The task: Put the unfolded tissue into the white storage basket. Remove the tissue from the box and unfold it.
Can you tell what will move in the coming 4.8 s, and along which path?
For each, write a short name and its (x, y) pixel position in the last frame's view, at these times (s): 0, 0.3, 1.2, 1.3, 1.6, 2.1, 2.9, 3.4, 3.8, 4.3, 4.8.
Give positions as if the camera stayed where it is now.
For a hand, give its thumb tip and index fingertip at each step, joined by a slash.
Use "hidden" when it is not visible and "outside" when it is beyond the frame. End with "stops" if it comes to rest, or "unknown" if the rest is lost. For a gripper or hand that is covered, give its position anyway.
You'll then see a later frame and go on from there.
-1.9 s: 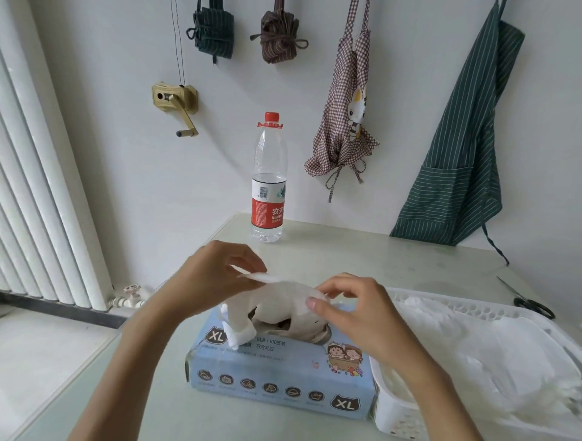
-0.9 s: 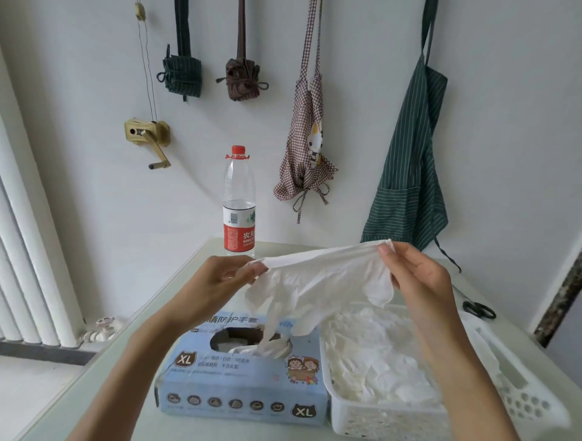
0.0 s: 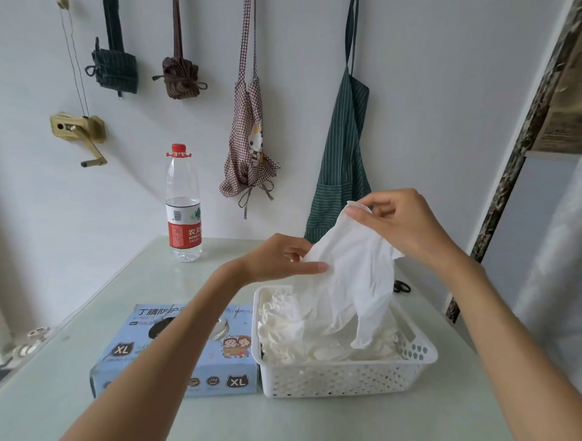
white disposable glove: (353, 273) (333, 254) (330, 317) (330, 320) stops
white disposable glove: hidden hidden hidden hidden hidden hidden (202, 332) (188, 327) (192, 312) (183, 304) (192, 311)
left hand: (323, 267)/(320, 262) (283, 244)/(291, 246) (318, 280)/(309, 271) (317, 272)/(307, 268) (319, 343)/(305, 294) (306, 339)/(288, 292) (175, 327)/(173, 293) (174, 346)/(167, 301) (190, 313)/(196, 278) (170, 282)/(175, 296) (194, 302)/(188, 289)
right hand: (343, 205)/(344, 215) (355, 193)/(353, 202) (366, 282)/(375, 293) (368, 279)/(377, 274) (335, 338)/(344, 294) (339, 333)/(343, 285) (237, 318)/(235, 295) (199, 315)/(201, 315) (203, 288)/(198, 295) (207, 290)/(206, 291) (208, 279)/(204, 282)

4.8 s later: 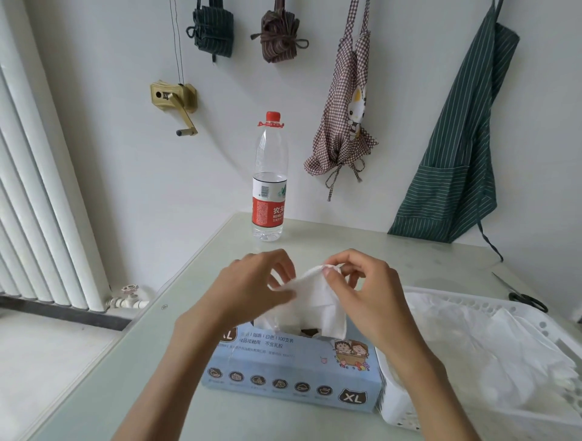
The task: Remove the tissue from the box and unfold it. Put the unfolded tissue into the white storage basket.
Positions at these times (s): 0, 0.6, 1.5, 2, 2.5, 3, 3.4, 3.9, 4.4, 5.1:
white disposable glove: (309, 305) (332, 277) (573, 261) (471, 337) (474, 346) (473, 347) (496, 356) stops
white disposable glove: hidden hidden hidden hidden hidden hidden hidden hidden (324, 334) (303, 300)
left hand: (304, 293)/(298, 276) (293, 254)/(296, 268) (450, 221)/(443, 243) (427, 280)/(418, 277) (436, 264)/(422, 257) (466, 391)/(411, 302) (461, 387)/(412, 290) (321, 290)/(310, 256) (254, 301)/(248, 277) (307, 287)/(300, 286)
right hand: (326, 268)/(322, 272) (378, 240)/(373, 246) outside (521, 288)/(523, 298) (535, 291)/(542, 283) (468, 382)/(474, 315) (498, 337)/(496, 302) (443, 319)/(441, 282) (317, 323)/(318, 320) (304, 255)/(304, 257)

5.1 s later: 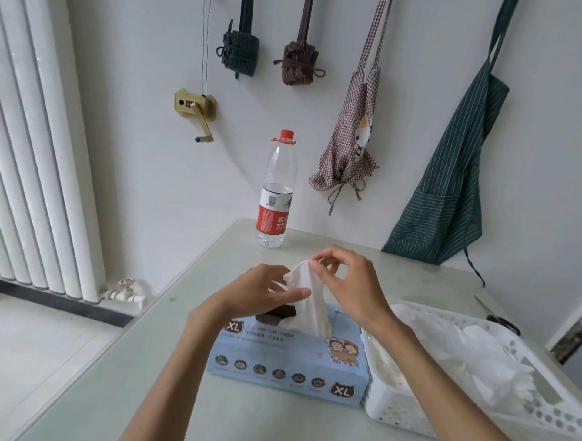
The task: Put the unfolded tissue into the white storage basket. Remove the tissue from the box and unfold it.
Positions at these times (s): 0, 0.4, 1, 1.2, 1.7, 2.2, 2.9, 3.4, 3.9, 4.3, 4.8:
white disposable glove: (306, 300) (311, 297) (307, 284) (304, 270) (311, 287) (332, 256) (351, 236) (423, 257) (508, 264) (455, 345) (447, 349)
left hand: (312, 289)/(303, 289) (308, 276)/(304, 273) (301, 259)/(295, 265) (308, 254)/(299, 254) (288, 347)/(279, 293) (340, 280)/(319, 259) (322, 201)/(297, 223) (377, 227)/(375, 243) (419, 222)/(428, 215) (412, 295)/(413, 289) (439, 302)/(424, 289)
right hand: (311, 261)/(310, 263) (311, 265)/(313, 267) (323, 251)/(317, 252) (326, 239)/(320, 245) (319, 250)/(311, 259) (339, 204)/(333, 210) (394, 194)/(385, 192) (478, 206)/(464, 214) outside/(566, 249) (512, 326)/(517, 346) (507, 324)/(501, 308)

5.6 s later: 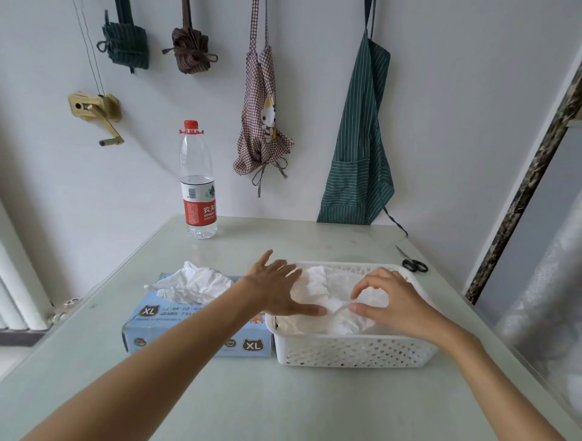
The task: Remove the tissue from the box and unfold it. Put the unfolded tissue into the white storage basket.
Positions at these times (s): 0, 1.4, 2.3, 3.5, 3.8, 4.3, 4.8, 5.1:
white disposable glove: (327, 298) (262, 282) (262, 282) (262, 282) (262, 282) (262, 282) hidden hidden
white disposable glove: (194, 284) (206, 284) (192, 278) (199, 275) (205, 257) (236, 248) (335, 246) (360, 244)
left hand: (320, 313)/(302, 266) (180, 280)/(177, 267) (201, 244)/(185, 266) (193, 263)/(196, 253) (190, 240)/(187, 233) (213, 247)/(216, 250) (289, 246)/(288, 245) (305, 224)/(307, 254)
right hand: (347, 306)/(349, 298) (224, 265)/(225, 267) (219, 277)/(218, 273) (240, 245)/(234, 243) (262, 231)/(250, 231) (287, 207)/(281, 209) (375, 171)/(368, 179) (410, 189)/(405, 194)

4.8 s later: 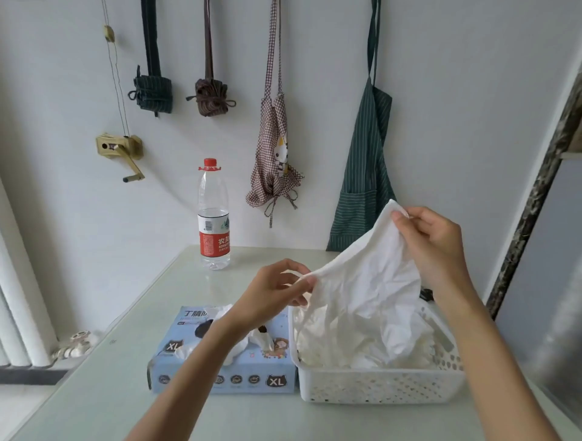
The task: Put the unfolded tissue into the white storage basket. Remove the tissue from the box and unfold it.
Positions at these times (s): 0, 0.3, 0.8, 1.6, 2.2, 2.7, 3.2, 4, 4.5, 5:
white disposable glove: (364, 282) (386, 278) (394, 284) (365, 328) (369, 334) (372, 333) (362, 332) stops
white disposable glove: (232, 329) (232, 329) (232, 329) (232, 329) (232, 329) (232, 329) (232, 329) (213, 335) (220, 314) (229, 310)
left hand: (314, 280)/(312, 279) (327, 258)/(329, 287) (324, 276)/(331, 280) (334, 273)/(321, 270) (333, 324)/(323, 316) (350, 323)/(331, 283) (349, 361)/(323, 303) (213, 312)/(212, 313) (239, 316)/(231, 291) (254, 309)/(238, 281)
right hand: (394, 210)/(387, 217) (426, 225)/(421, 230) (428, 229)/(422, 236) (403, 296)/(406, 290) (407, 304)/(402, 289) (398, 294)/(397, 281) (379, 337)/(389, 304) (246, 327)/(250, 319) (238, 308)/(243, 303) (251, 287)/(250, 281)

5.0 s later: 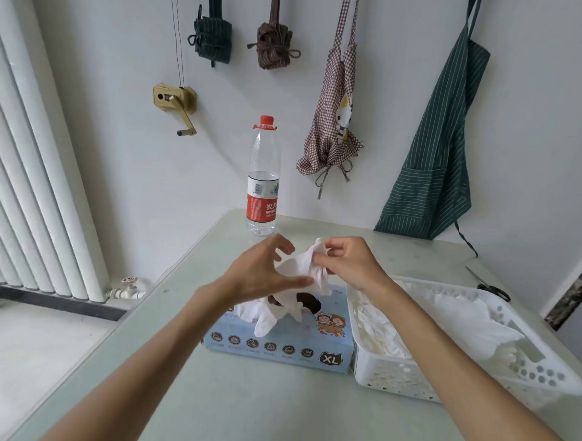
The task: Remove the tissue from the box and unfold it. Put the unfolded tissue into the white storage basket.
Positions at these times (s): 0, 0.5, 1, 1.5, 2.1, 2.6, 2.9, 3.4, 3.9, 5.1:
white disposable glove: (296, 277) (326, 260) (438, 237) (493, 229) (447, 312) (471, 326) (454, 323) (451, 318) stops
white disposable glove: hidden (268, 312) (268, 312) (268, 312) (268, 312) (268, 312) (268, 312) (268, 312) (275, 310) (281, 268)
left hand: (315, 281)/(296, 248) (296, 243)/(297, 236) (383, 219)/(370, 229) (372, 206)/(387, 208) (405, 267)/(411, 262) (439, 332)/(427, 287) (418, 357)/(401, 295) (410, 324)/(382, 278) (295, 323)/(286, 311) (292, 240)/(292, 245)
right hand: (311, 256)/(309, 251) (347, 245)/(345, 245) (426, 172)/(420, 179) (484, 171)/(480, 183) (489, 291)/(485, 292) (458, 297)/(452, 280) (437, 330)/(446, 297) (418, 303)/(417, 272) (331, 289)/(326, 276) (301, 276)/(324, 245)

